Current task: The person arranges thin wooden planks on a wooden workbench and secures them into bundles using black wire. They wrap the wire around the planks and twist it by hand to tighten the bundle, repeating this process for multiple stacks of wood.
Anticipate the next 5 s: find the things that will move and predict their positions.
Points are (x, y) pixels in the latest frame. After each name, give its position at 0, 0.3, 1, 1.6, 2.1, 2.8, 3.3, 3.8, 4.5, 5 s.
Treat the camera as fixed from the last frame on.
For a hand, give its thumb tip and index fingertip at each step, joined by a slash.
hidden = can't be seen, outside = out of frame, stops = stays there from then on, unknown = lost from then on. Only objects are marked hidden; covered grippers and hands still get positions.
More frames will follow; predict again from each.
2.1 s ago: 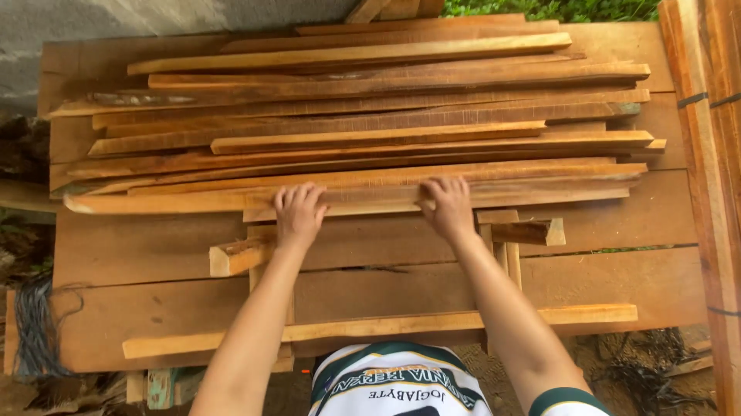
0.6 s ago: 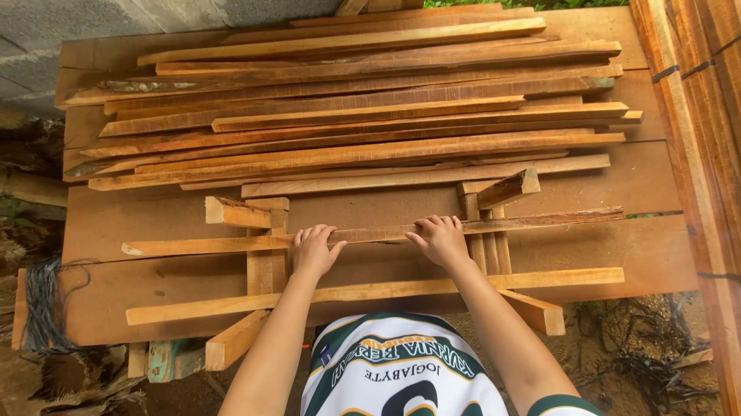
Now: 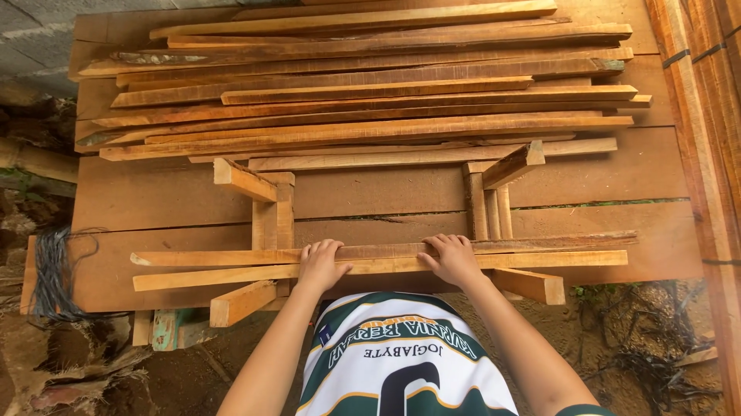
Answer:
long golden wooden plank: (368, 138) (368, 138) (368, 138) (368, 138) (367, 133) (376, 106) (382, 194) (379, 205) (384, 239) (383, 234)
left hand: (349, 267)/(341, 247) (350, 265)/(341, 247) (351, 266)/(341, 250) (349, 268)/(340, 254) (341, 141)/(329, 119) (319, 118)/(313, 87) (342, 207)/(340, 198) (348, 215)/(346, 198) (358, 259)/(345, 230) (359, 264)/(351, 243)
right hand: (423, 255)/(425, 243) (412, 254)/(422, 246) (411, 253)/(422, 246) (411, 234)/(421, 238) (406, 136)/(414, 113) (445, 116)/(453, 90) (434, 200)/(439, 186) (418, 210)/(423, 194) (413, 243)/(422, 229) (403, 239)/(410, 224)

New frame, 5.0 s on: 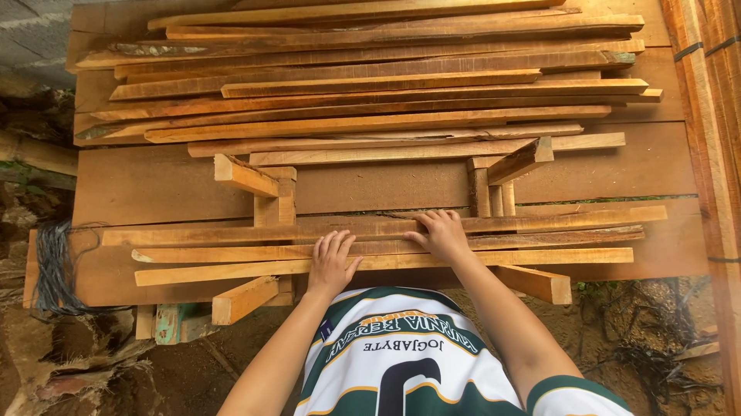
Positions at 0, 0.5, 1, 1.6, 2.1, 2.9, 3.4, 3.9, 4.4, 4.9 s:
long golden wooden plank: (386, 229) (388, 205) (388, 205) (388, 205) (395, 212) (393, 234) (393, 235) (389, 233) (396, 233) (377, 234)
left hand: (362, 259)/(354, 238) (360, 259)/(352, 241) (361, 258)/(345, 236) (359, 261)/(349, 240) (364, 261)/(346, 216) (360, 266)/(348, 226) (360, 266)/(346, 218) (360, 266)/(348, 224) (360, 262)/(342, 217) (354, 279)/(349, 225)
right hand: (406, 235)/(414, 219) (411, 243)/(423, 232) (413, 248)/(418, 235) (412, 248)/(415, 238) (382, 221)/(389, 205) (384, 239)/(397, 229) (382, 241)/(397, 232) (368, 250)/(389, 234) (376, 248)/(393, 235) (356, 249)/(375, 234)

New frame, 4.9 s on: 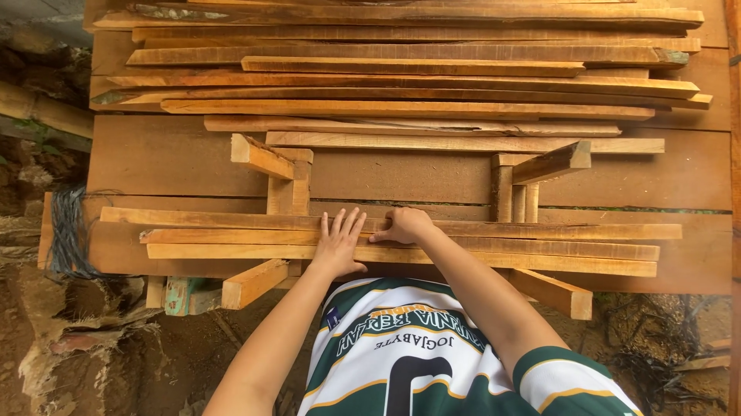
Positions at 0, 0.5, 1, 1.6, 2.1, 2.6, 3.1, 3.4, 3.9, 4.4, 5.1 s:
left hand: (363, 271)/(363, 215) (377, 267)/(374, 212) (374, 268)/(370, 213) (379, 248)/(368, 209) (378, 239)/(367, 215) (378, 260)/(367, 213) (365, 266)/(368, 215) stops
right hand: (368, 241)/(388, 225) (389, 240)/(411, 226) (378, 233)/(398, 225) (392, 233)/(400, 219) (394, 230)/(407, 217) (389, 228)/(403, 224) (401, 268)/(397, 216) (404, 268)/(398, 216) (399, 251)/(415, 220) (398, 251)/(415, 222) (399, 226)/(420, 222)

